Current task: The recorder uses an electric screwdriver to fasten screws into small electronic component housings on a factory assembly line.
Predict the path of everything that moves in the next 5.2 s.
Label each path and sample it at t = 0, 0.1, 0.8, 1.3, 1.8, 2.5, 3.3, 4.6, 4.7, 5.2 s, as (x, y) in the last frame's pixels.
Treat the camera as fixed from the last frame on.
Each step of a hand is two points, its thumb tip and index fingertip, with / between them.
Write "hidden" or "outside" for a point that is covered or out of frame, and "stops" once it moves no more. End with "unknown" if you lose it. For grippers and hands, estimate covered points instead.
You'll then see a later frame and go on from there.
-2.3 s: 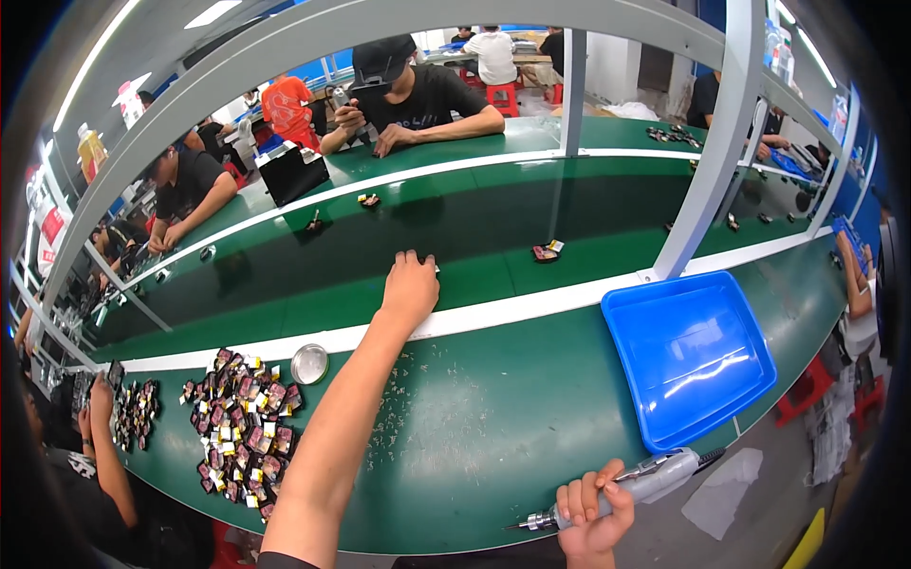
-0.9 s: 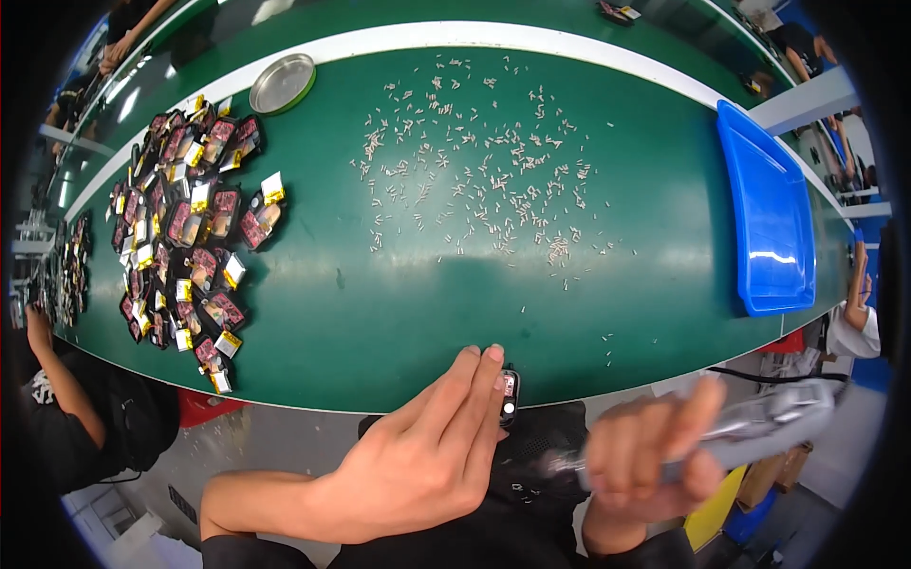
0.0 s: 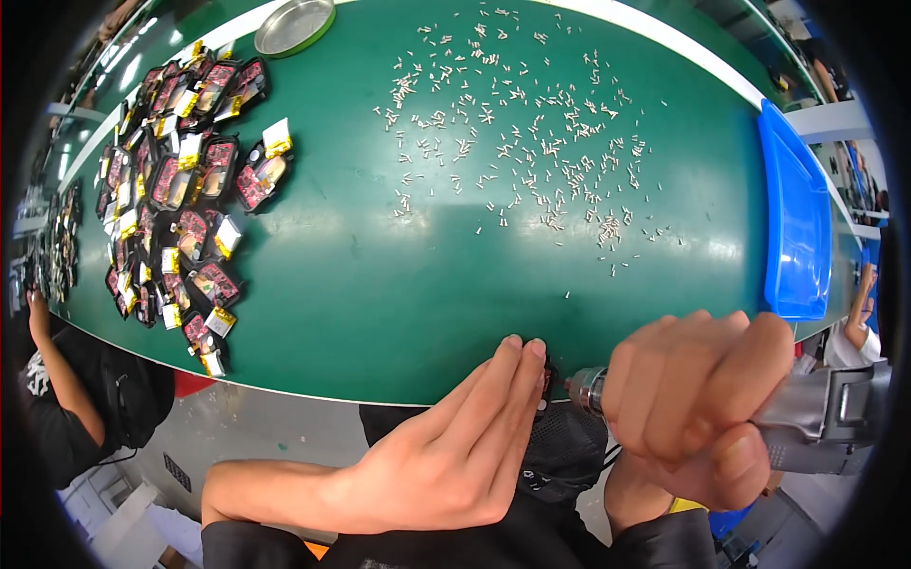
silver electric screwdriver: (747, 413) (752, 419) (787, 395) (761, 360) (755, 362) (758, 367) (761, 450) (769, 388) (761, 369) (766, 357)
small black component housing: (547, 381) (544, 380) (168, 160) hidden hidden hidden hidden hidden hidden hidden
tiny silver screw: hidden hidden hidden hidden hidden hidden (593, 480) (646, 401) (641, 372) (670, 375)
left hand: (492, 413)/(513, 377) (492, 414)/(511, 372) (168, 199)/(154, 131) (395, 407)/(394, 394) (406, 384)/(405, 370) (417, 380)/(418, 358) (580, 479)/(598, 471) (598, 322)/(643, 241) (564, 77)/(573, 17) outside
right hand: (738, 450)/(713, 412) (712, 462)/(705, 418) (797, 390)/(784, 377) (789, 345)/(784, 343) (789, 349)/(785, 345) (787, 354)/(782, 349) (809, 440)/(808, 435) (786, 378)/(778, 379) (773, 351)/(764, 351) (769, 346)/(760, 345)

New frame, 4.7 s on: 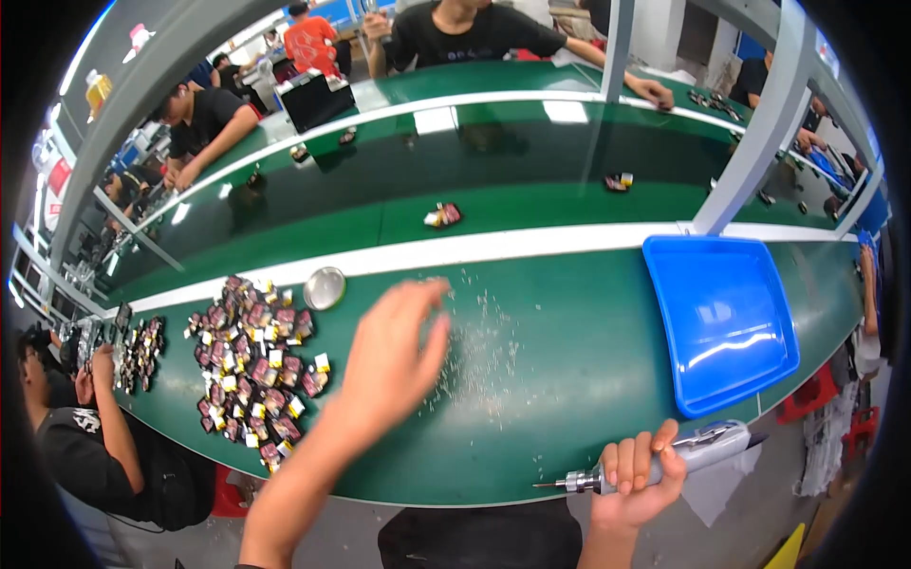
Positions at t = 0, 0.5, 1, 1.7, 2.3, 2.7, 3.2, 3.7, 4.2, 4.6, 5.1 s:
silver electric screwdriver: (662, 461) (667, 450) (692, 437) (653, 455) (553, 510) (519, 523) (544, 510) (539, 452) (492, 454) (514, 464) (662, 462)
small black component housing: (618, 182) (618, 182) (605, 181) (489, 378) (438, 473) (440, 468) (463, 483) (467, 487) (473, 487) (457, 479) hidden
left hand: (444, 327)/(442, 289) (524, 212)/(535, 199) (591, 195)/(582, 176) (452, 420)/(494, 375) (427, 491)/(444, 463) (433, 487)/(440, 461) (443, 512)/(452, 483) (440, 508)/(452, 487) (445, 507)/(453, 486) (448, 516)/(454, 482) (225, 355)/(215, 329)
right hand: (672, 443)/(661, 446) (668, 440)/(657, 443) (651, 454)/(640, 457) (668, 445)/(660, 447) (545, 522)/(534, 519) (484, 524)/(481, 524) (525, 523)/(520, 519) (557, 435)/(547, 443) (471, 470)/(499, 467) (473, 493)/(489, 477) (666, 454)/(663, 448)

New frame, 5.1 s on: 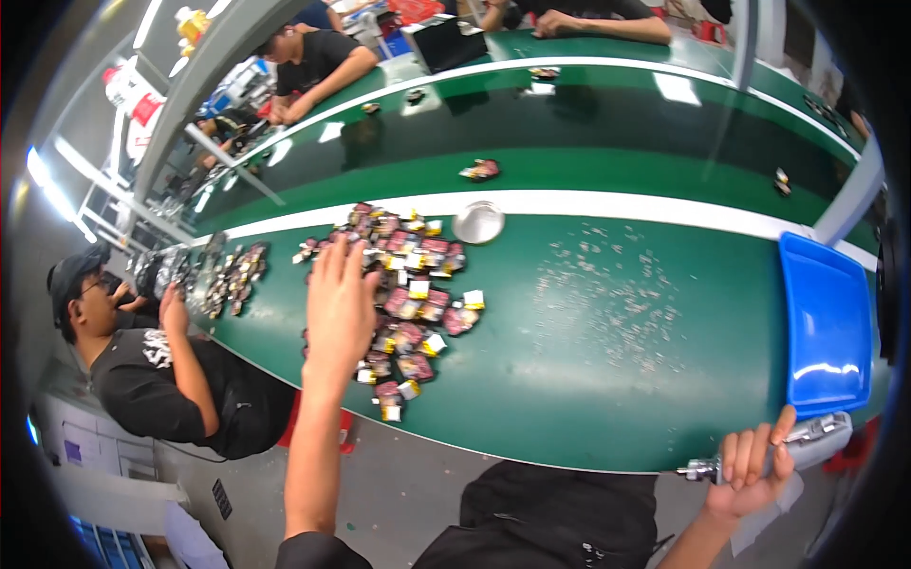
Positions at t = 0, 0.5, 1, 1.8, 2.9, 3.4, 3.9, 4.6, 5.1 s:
silver electric screwdriver: (776, 451) (766, 442) (765, 448) (728, 484) (769, 440) (784, 427) (776, 434) (721, 476) (652, 487)
small black component housing: (781, 182) (781, 182) (781, 182) (781, 182) (781, 182) (752, 169) (755, 185) (603, 434) (611, 439)
tiny silver screw: hidden hidden hidden (599, 503) (675, 436) hidden hidden (602, 502) hidden
left hand: (365, 278)/(358, 248) (554, 378)/(573, 361) (551, 398)/(561, 390) (592, 497)/(605, 508) (682, 265)/(680, 265) (730, 189)/(727, 168) (719, 197)/(734, 179) (554, 453)/(584, 428) (579, 462)/(597, 442)
right hand: (782, 443)/(778, 438) (783, 427)/(779, 422) (781, 432)/(778, 428) (768, 471)/(762, 462) (779, 425)/(773, 420) (775, 427)/(765, 424) (775, 428)/(764, 424) (731, 471)/(726, 465) (623, 486)/(620, 478)

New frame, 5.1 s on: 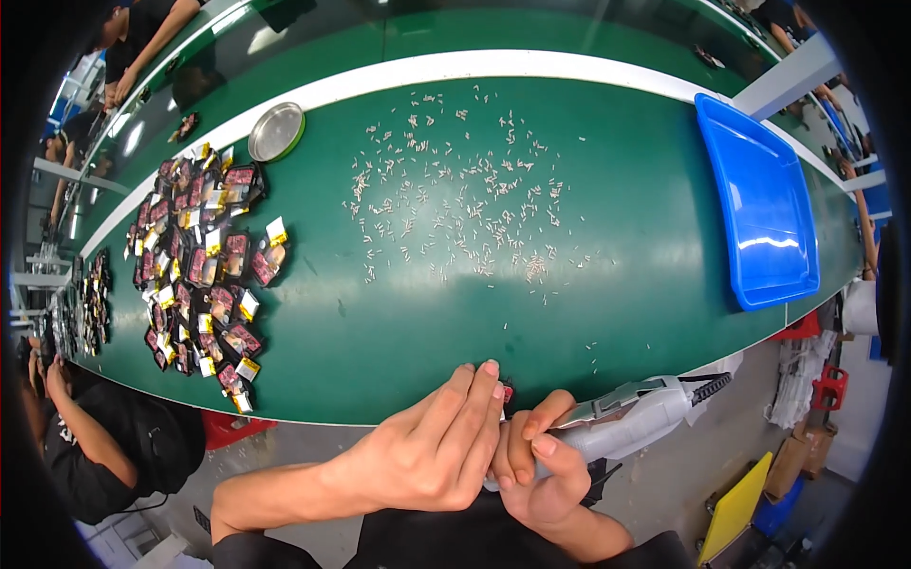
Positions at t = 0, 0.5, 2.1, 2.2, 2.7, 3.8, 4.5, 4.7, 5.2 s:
silver electric screwdriver: (584, 434) (590, 427) (683, 399) (724, 405) (695, 352) (709, 440) (707, 429) (712, 416) (731, 369)
small black component housing: (504, 394) (502, 389) (483, 407) (317, 381) hidden hidden hidden hidden hidden
tiny silver screw: hidden hidden hidden hidden hidden (523, 477) (542, 457) (552, 451) (602, 397)
left hand: (476, 413)/(490, 387) (471, 423)/(483, 389) (457, 428)/(471, 386) (335, 378)/(344, 346) (432, 355)/(452, 318) (514, 471)/(521, 468) (533, 451)/(527, 454) (543, 446)/(543, 450) (533, 351)/(530, 311)
right hand: (543, 439)/(536, 429) (559, 429)/(550, 420) (627, 459)/(630, 431) (708, 438)/(701, 427) (697, 343)/(688, 340) (753, 431)/(745, 426) (742, 417)/(735, 413) (739, 404)/(732, 399) (752, 354)/(745, 351)

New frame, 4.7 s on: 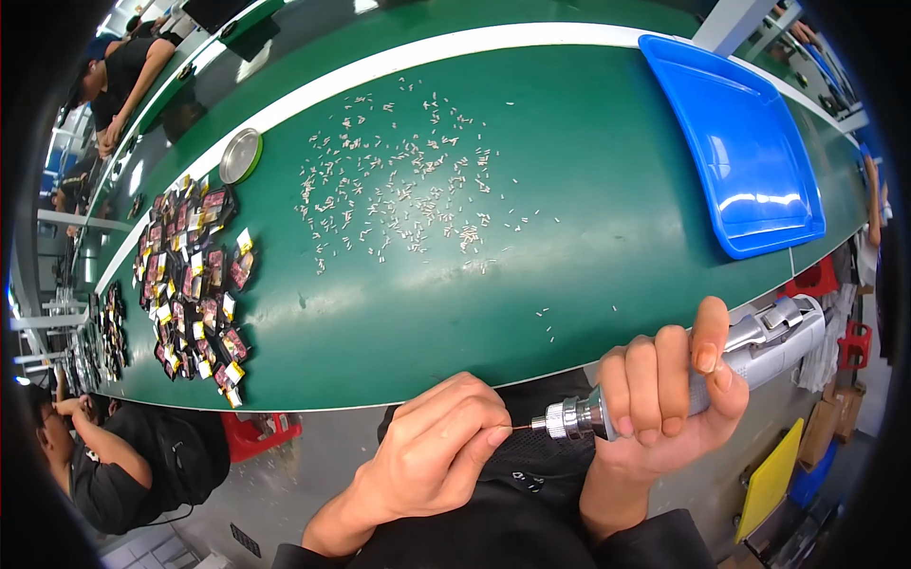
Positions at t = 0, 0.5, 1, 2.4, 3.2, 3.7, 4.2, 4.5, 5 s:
silver electric screwdriver: (686, 381) (714, 324) (708, 297) (575, 412) (604, 396) (574, 341) (532, 351) (485, 342) (694, 319)
small black component housing: outside outside outside (415, 356) (436, 362) (439, 363) (435, 367) (428, 364) (148, 334)
tiny silver screw: (511, 428) (546, 363) hidden (438, 470) (445, 402) (450, 356) hidden hidden hidden
left hand: (502, 423)/(499, 427) (432, 311)/(444, 275) (541, 18)/outside (419, 380)/(429, 335) (427, 384)/(433, 351) (427, 373)/(428, 359) (420, 382)/(425, 368) (420, 398)/(421, 364) (225, 332)/(203, 288)
right hand: (721, 364)/(709, 358) (741, 303)/(729, 300) (703, 289)/(684, 279) (610, 396)/(590, 384) (670, 375)/(667, 364) (624, 288)/(616, 288) (576, 330)/(569, 336) (480, 327)/(495, 320) (698, 315)/(682, 302)

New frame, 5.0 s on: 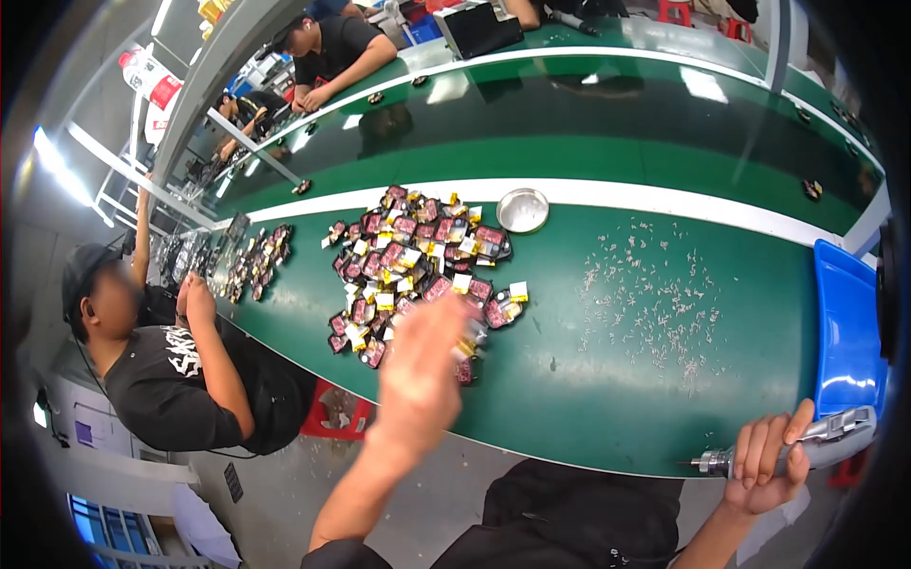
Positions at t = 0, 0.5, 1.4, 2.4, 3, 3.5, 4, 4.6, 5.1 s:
silver electric screwdriver: (793, 447) (783, 452) (784, 459) (772, 505) (776, 497) (801, 471) (800, 459) (795, 458) (776, 476)
small black component housing: (811, 188) (811, 188) (811, 188) (811, 188) (811, 188) (811, 188) (811, 188) (763, 197) (653, 428)
tiny silver screw: hidden hidden (582, 307) (652, 512) (661, 506) hidden hidden hidden (676, 496)
left hand: (461, 351)/(473, 308) (548, 327)/(558, 302) (560, 319)/(581, 304) (650, 506)/(657, 513) (659, 501)/(654, 506) (688, 370)/(679, 373) (748, 187)/(736, 158) (716, 215)/(753, 194) (593, 443)/(633, 416)
right hand: (796, 444)/(790, 437) (793, 441)/(788, 437) (792, 454)/(787, 453) (806, 500)/(804, 491) (799, 495)/(797, 486) (816, 470)/(813, 462) (805, 454)/(799, 448) (801, 455)/(792, 453) (795, 469)/(792, 466)

